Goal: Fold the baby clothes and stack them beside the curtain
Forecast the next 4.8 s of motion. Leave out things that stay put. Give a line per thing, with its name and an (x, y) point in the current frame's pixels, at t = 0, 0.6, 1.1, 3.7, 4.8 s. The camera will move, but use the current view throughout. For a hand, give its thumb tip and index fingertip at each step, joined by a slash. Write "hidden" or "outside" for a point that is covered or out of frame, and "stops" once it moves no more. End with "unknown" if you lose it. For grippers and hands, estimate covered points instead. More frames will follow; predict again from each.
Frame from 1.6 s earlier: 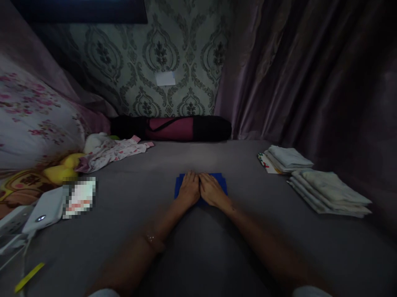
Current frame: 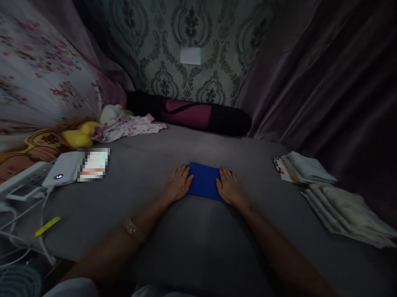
blue baby shirt: (204, 181) (204, 180) (206, 183) (262, 187) (341, 207)
left hand: (192, 176)/(189, 168) (182, 170)/(184, 166) (181, 170)/(184, 166) unknown
right hand: (218, 178)/(221, 170) (202, 177)/(204, 167) (192, 177)/(194, 167) (278, 189)/(278, 185) (335, 193)/(347, 194)

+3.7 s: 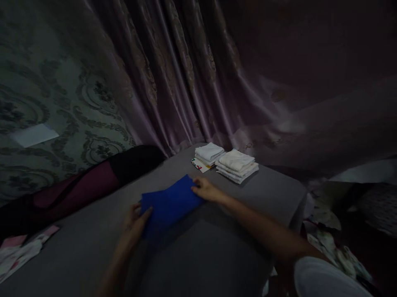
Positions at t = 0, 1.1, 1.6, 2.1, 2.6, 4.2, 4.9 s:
blue baby shirt: (170, 206) (235, 163) hidden hidden hidden (219, 163) (219, 163)
white and pink patterned baby shirt: (22, 252) (22, 252) (22, 252) (22, 252) (22, 252) hidden (132, 228)
right hand: (192, 188)/(191, 185) (221, 159)/(229, 152) unknown

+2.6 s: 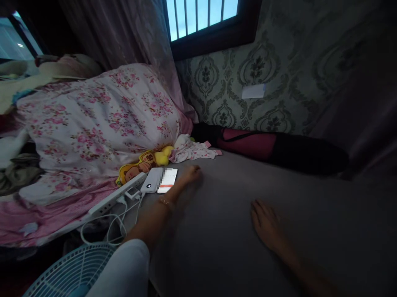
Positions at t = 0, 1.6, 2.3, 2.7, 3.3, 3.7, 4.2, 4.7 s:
white and pink patterned baby shirt: (195, 150) hidden (241, 195) (253, 218) (262, 238) (258, 244) (260, 240) (267, 218)
right hand: (255, 212)/(252, 204) (262, 211)/(267, 198) (286, 207)/(277, 205) (309, 239)/(298, 231) (354, 236)/(350, 230) (344, 242)/(332, 226) (341, 237)/(339, 235) (379, 233)/(373, 229)

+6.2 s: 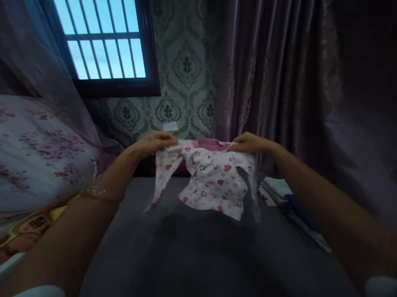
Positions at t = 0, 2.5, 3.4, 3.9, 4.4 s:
white and pink patterned baby shirt: (212, 180) (197, 247) (193, 233) stops
left hand: (179, 143)/(176, 144) (176, 196)/(177, 198) (177, 189)/(177, 191) (186, 193)/(187, 192) (190, 201)/(189, 195)
right hand: (228, 147)/(230, 150) (214, 193)/(215, 195) (210, 191)/(211, 191) (204, 193)/(205, 192) (199, 199)/(199, 193)

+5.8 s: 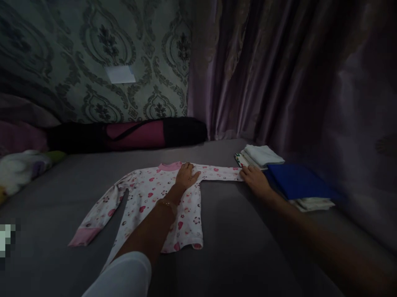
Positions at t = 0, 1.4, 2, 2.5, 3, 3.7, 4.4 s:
white and pink patterned baby shirt: (160, 205) (159, 205) (161, 199) (159, 205) (165, 207) (169, 208) (166, 210)
left hand: (199, 172)/(195, 169) (200, 173)/(198, 166) (203, 174)/(200, 172) (201, 186)/(201, 184) unknown
right hand: (245, 175)/(241, 175) (244, 167)/(239, 165) (212, 219)/(211, 221) (201, 243)/(198, 237) (216, 244)/(210, 236) (211, 236)/(210, 236) (208, 229)/(211, 233)

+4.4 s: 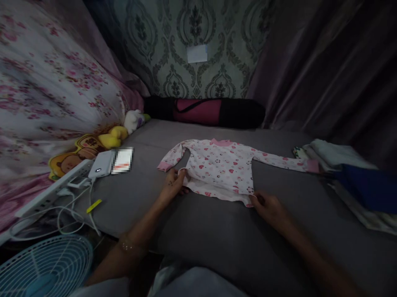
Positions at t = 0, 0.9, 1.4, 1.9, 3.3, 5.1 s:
left hand: (186, 170)/(182, 173) (169, 188)/(175, 187) (195, 170)/(197, 171) (202, 167)/(199, 156) (169, 160)/(165, 159) (154, 135)/(153, 137)
right hand: (252, 197)/(252, 202) (256, 208)/(243, 204) (241, 176)/(236, 173) (237, 170)/(243, 162) unknown

